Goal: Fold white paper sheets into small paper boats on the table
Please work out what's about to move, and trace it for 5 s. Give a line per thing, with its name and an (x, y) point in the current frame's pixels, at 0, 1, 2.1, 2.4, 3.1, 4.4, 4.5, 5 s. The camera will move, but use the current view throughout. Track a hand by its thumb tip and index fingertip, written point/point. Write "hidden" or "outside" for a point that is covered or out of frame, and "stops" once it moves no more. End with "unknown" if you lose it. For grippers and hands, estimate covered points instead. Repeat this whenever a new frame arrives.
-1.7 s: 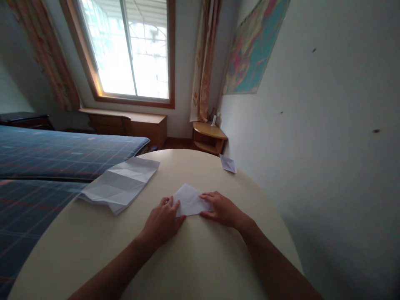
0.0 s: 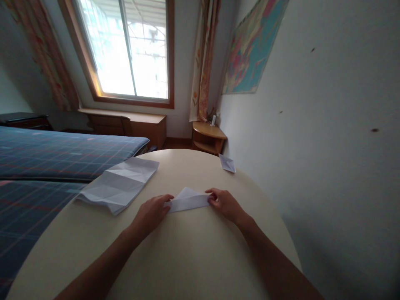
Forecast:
folded white paper sheet: (188, 200) (189, 199) (188, 199) (188, 199) (189, 199) (184, 216) stops
left hand: (167, 206)/(173, 199) (184, 219)/(192, 207) (184, 217)/(180, 200) (184, 219)/(189, 203) (184, 216)/(185, 200) (180, 214)/(186, 203) stops
right hand: (211, 200)/(205, 193) (200, 205)/(193, 194) (188, 217)/(191, 199) (186, 217)/(189, 198) (193, 215)/(199, 198) (199, 206)/(196, 204) (201, 204)/(198, 204) (202, 205)/(199, 205)

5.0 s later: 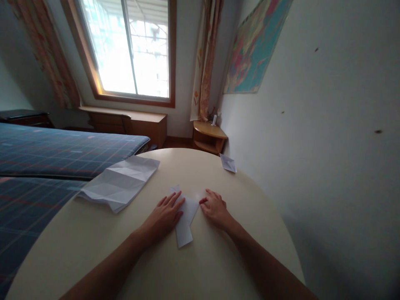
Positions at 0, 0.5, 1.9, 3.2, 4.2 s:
folded white paper sheet: (186, 215) (186, 214) (190, 201) (189, 193) (191, 185)
left hand: (180, 212)/(185, 200) (180, 211)/(187, 205) (177, 216)/(189, 208) (172, 198)/(171, 200) (171, 192)/(174, 187)
right hand: (202, 204)/(200, 204) (199, 209)/(198, 200) (194, 213)/(192, 208) (206, 196)/(205, 195) (208, 187)/(211, 188)

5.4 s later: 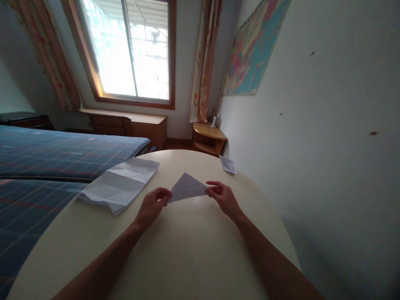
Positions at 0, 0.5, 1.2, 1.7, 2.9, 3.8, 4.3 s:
left hand: (173, 195)/(170, 195) (177, 195)/(172, 201) (170, 189)/(167, 192) (168, 191)/(170, 192) (172, 199)/(175, 191) (177, 199)/(181, 202) (188, 200)/(191, 201)
right hand: (205, 190)/(204, 185) (206, 189)/(205, 189) (207, 188)/(206, 185) (204, 193)/(203, 185) (209, 187)/(206, 183) (204, 195)/(199, 191) (190, 208)/(188, 207)

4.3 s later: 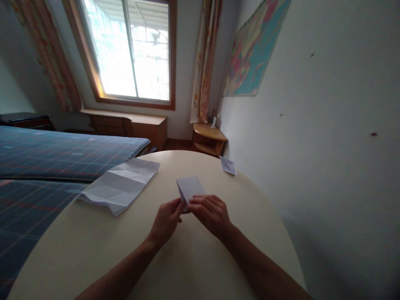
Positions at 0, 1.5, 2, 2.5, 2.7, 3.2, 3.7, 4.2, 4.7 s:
folded white paper sheet: (191, 191) (190, 191) (193, 194) (198, 204) (192, 200) (202, 226) (192, 202) (192, 210) (194, 213)
left hand: (188, 202)/(192, 202) (184, 199)/(183, 202) (185, 201)/(186, 204) (186, 206)/(186, 209) (181, 198)/(182, 200) (191, 214)/(191, 217) (184, 200)/(183, 206) (181, 205)/(177, 188) (185, 220)/(193, 212)
right hand: (191, 210)/(189, 209) (194, 198)/(199, 188) (199, 196)/(201, 192) (202, 192)/(203, 190) (203, 193)/(202, 191) (198, 201)/(200, 207) (201, 195)/(199, 191) (197, 206)/(194, 205) (196, 207)/(191, 195)

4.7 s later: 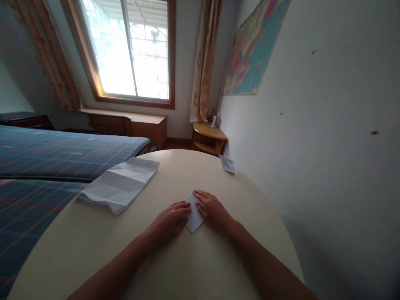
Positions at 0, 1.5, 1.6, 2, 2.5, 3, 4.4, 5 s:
folded white paper sheet: (194, 212) (191, 210) (191, 210) (191, 210) (191, 210) (189, 214) (182, 212) (187, 211)
right hand: (197, 205)/(191, 194) (190, 225)/(184, 205) (190, 224)/(184, 209) (196, 225)/(190, 219) (202, 210)/(197, 212) (199, 205)/(194, 203) (180, 226)/(182, 201) (184, 228)/(187, 200)

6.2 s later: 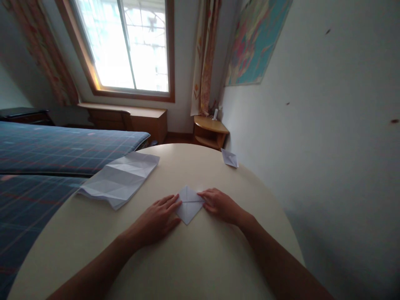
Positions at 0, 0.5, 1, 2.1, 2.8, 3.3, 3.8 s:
folded white paper sheet: (188, 205) (187, 205) (185, 199) (187, 199) (187, 199) (184, 198) (186, 202)
left hand: (178, 219)/(184, 203) (178, 220)/(184, 202) (172, 206)/(179, 203) (174, 194)/(172, 193) (172, 194)/(173, 195) (173, 195)/(170, 190) (181, 205)/(183, 202)
right hand: (206, 205)/(195, 195) (201, 204)/(192, 198) (199, 197)/(194, 197) (199, 193)/(197, 195) (203, 196)/(194, 194) (203, 198)/(197, 194) (191, 204)/(189, 203)

